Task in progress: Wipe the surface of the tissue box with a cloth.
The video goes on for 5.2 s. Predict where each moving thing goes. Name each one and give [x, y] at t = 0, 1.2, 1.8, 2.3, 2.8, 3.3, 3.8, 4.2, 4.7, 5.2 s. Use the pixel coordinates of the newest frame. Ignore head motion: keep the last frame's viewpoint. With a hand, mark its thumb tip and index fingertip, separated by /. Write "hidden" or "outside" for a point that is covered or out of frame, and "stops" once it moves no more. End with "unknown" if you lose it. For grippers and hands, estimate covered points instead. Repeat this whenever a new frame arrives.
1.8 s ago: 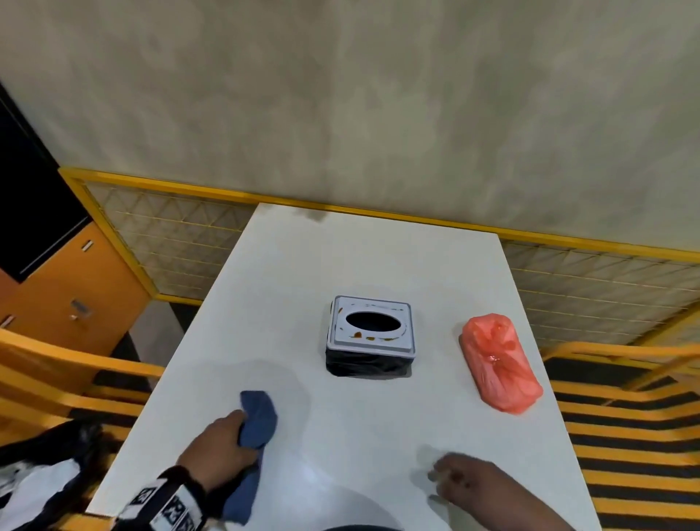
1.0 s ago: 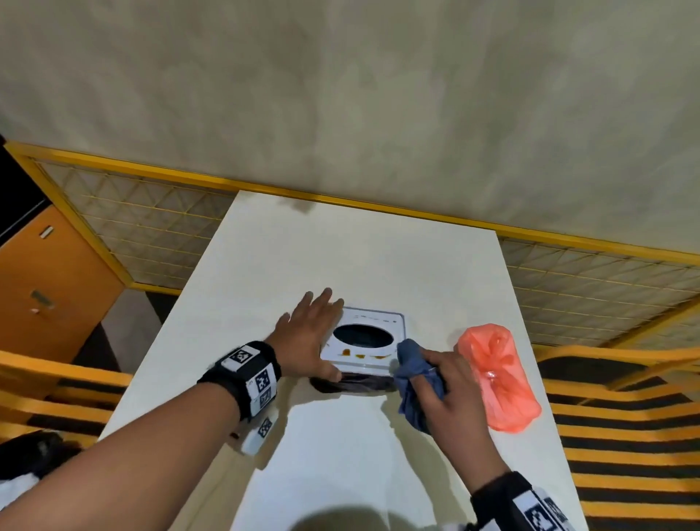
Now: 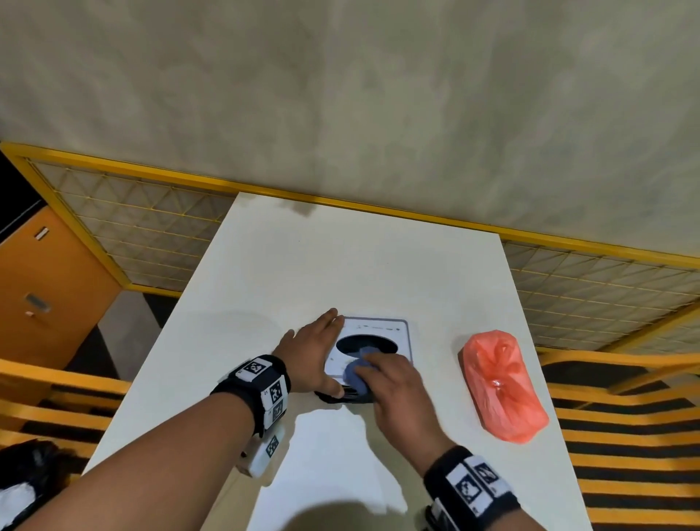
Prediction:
black tissue box with white lid: [366, 357] [366, 359] [371, 356] [365, 360] [362, 367] [364, 368] [362, 367] [361, 367] [362, 369] [364, 387]
blue cloth: [359, 372] [386, 367] [333, 356] [405, 381] [365, 451] [365, 416] [374, 419] [381, 390] [383, 386] [375, 444]
left hand: [344, 394]/[341, 317] [339, 396]/[338, 313] [336, 396]/[335, 314] [332, 398]/[339, 317] [342, 376]/[333, 327] [351, 390]/[338, 347] [352, 392]/[338, 349] [353, 391]/[338, 348] [353, 392]/[339, 348] [344, 392]/[356, 347]
right hand: [373, 387]/[359, 378] [399, 390]/[381, 376] [343, 404]/[325, 386] [425, 384]/[410, 365] [387, 437]/[368, 415] [369, 420]/[360, 401] [380, 404]/[368, 398] [386, 371]/[373, 357] [400, 382]/[380, 363] [394, 424]/[370, 406]

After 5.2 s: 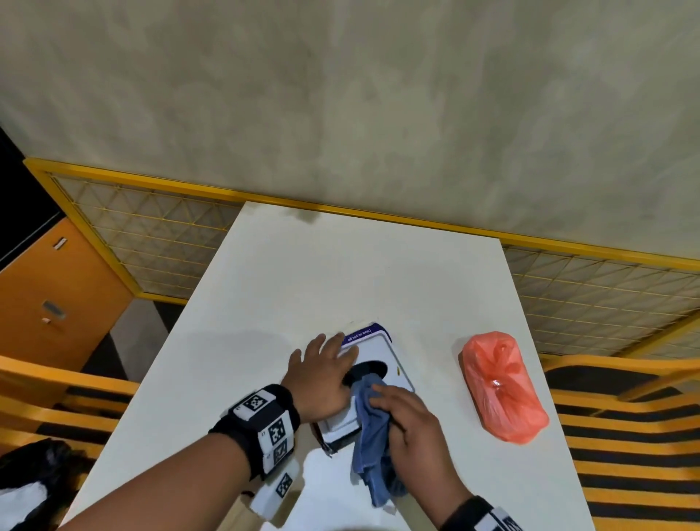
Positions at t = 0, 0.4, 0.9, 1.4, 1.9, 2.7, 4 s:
black tissue box with white lid: [363, 385] [359, 392] [357, 389] [361, 390] [376, 392] [358, 393] [360, 397]
blue cloth: [372, 438] [391, 439] [395, 434] [411, 447] [415, 461] [361, 379] [388, 411]
left hand: [343, 389]/[356, 346] [361, 434]/[359, 357] [360, 434]/[360, 356] [375, 436]/[366, 344] [350, 443]/[351, 343] [362, 416]/[329, 341] [364, 410]/[349, 338]
right hand: [391, 418]/[368, 401] [397, 384]/[383, 369] [407, 393]/[388, 374] [428, 411]/[418, 406] [421, 406]/[404, 404] [361, 396]/[363, 377] [367, 363]/[355, 340]

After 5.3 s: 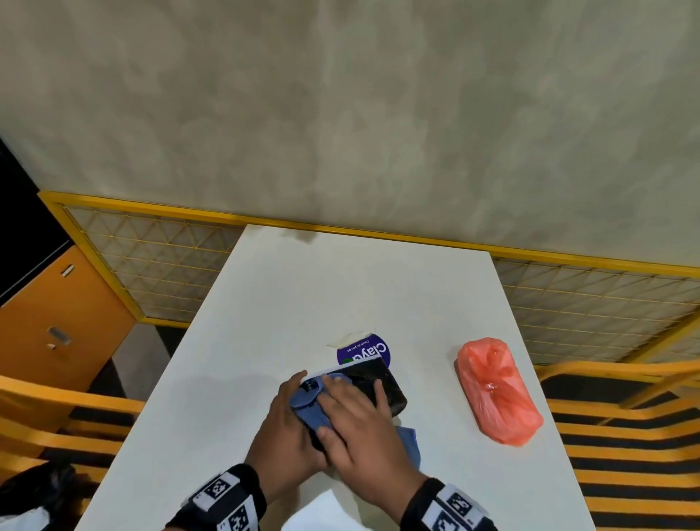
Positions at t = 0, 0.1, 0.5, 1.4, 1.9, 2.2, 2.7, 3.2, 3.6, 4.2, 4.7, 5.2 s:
black tissue box with white lid: [355, 401] [349, 407] [348, 405] [331, 418] [333, 413] [340, 410] [333, 410] [342, 403] [385, 383] [349, 395] [358, 399] [341, 401]
blue cloth: [317, 405] [320, 397] [391, 432] [341, 394] [379, 438] [326, 404] [376, 438] [420, 439] [436, 410] [381, 436] [320, 382] [379, 431]
left hand: [331, 438]/[311, 372] [334, 452]/[309, 381] [341, 455]/[305, 377] [353, 473]/[275, 387] [342, 463]/[292, 395] [330, 448]/[301, 398] [345, 459]/[296, 393] [409, 415]/[368, 329] [384, 413]/[355, 327] [353, 431]/[332, 357] [350, 422]/[339, 377] [345, 445]/[318, 369]
right hand: [321, 428]/[313, 395] [335, 412]/[327, 384] [404, 369]/[390, 360] [352, 404]/[345, 388] [388, 378]/[380, 356] [318, 441]/[310, 413] [374, 384]/[368, 362] [459, 396]/[441, 379] [457, 372]/[449, 346] [374, 373]/[362, 348] [342, 401]/[317, 373] [374, 373]/[365, 351]

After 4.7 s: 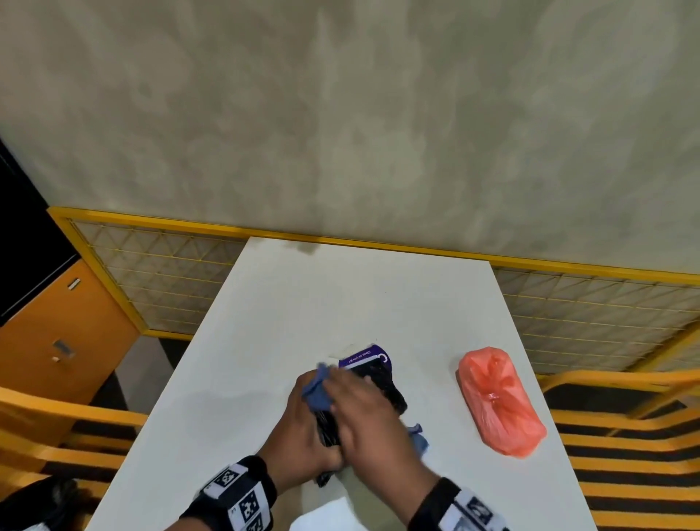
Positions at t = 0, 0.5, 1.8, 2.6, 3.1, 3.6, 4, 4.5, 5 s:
black tissue box with white lid: [359, 409] [342, 411] [380, 408] [373, 412] [360, 420] [355, 417] [347, 428] [341, 438] [345, 440]
blue cloth: [320, 393] [380, 442] [336, 406] [333, 399] [399, 462] [428, 434] [340, 388] [330, 410] [322, 409]
left hand: [351, 433]/[339, 388] [346, 457]/[319, 380] [361, 460]/[348, 372] [354, 461]/[357, 394] [348, 465]/[334, 383] [333, 406]/[306, 358] [335, 419]/[320, 393] [325, 448]/[330, 420] [327, 440]/[327, 430]
right hand: [342, 411]/[318, 384] [374, 383]/[366, 362] [339, 437]/[326, 410] [356, 416]/[340, 396] [399, 388]/[387, 374] [457, 380]/[443, 374] [359, 408]/[346, 384] [342, 433]/[335, 412] [342, 441]/[329, 419]

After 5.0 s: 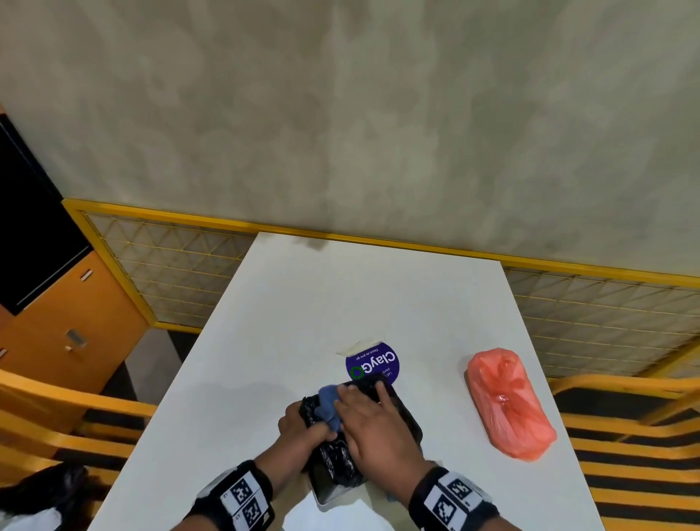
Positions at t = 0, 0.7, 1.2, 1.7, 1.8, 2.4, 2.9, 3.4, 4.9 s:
blue cloth: [329, 406] [322, 418] [367, 423] [375, 432] [396, 445] [395, 448] [339, 403] [373, 431] [416, 524]
left hand: [335, 437]/[335, 427] [339, 434]/[327, 419] [329, 407]/[316, 403] [327, 407]/[312, 403] [328, 408]/[312, 402] [327, 411]/[315, 405] [332, 402]/[318, 400] [323, 398]/[316, 406] [317, 388]/[313, 398]
right hand: [350, 438]/[336, 416] [347, 442]/[325, 415] [393, 462]/[367, 424] [397, 466]/[375, 432] [414, 444]/[395, 414] [401, 410]/[379, 390] [361, 420]/[336, 399] [392, 471]/[369, 427] [425, 515]/[408, 508]

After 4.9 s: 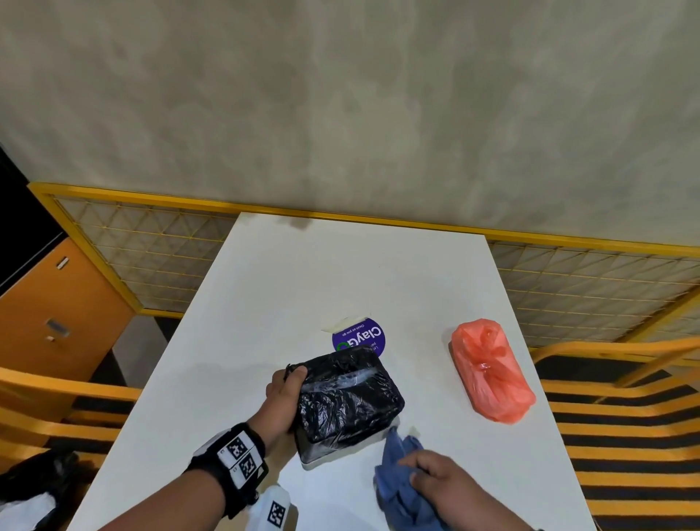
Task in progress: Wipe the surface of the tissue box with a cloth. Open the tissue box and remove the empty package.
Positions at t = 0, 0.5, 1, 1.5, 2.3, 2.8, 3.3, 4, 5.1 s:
black tissue box with white lid: [345, 403] [359, 391] [370, 372] [364, 352] [357, 351] [358, 350] [359, 350] [367, 351] [367, 351]
red plastic bag package: [491, 370] [491, 370] [491, 370] [491, 370] [491, 370] [491, 370] [491, 370] [494, 386] [511, 419]
left hand: [302, 363]/[300, 373] [323, 363]/[314, 349] [350, 367]/[314, 314] [330, 377]/[323, 338] [321, 371]/[317, 340] [321, 374]/[321, 345] [326, 376]/[321, 337] [421, 407]/[424, 374] [444, 405]/[441, 393]
right hand: [409, 477]/[393, 472] [418, 400]/[413, 409] [420, 344]/[409, 366] [409, 394]/[407, 375] [400, 390]/[398, 376] [402, 391]/[398, 376] [428, 370]/[434, 352] [485, 419]/[515, 400] [504, 450]/[539, 428]

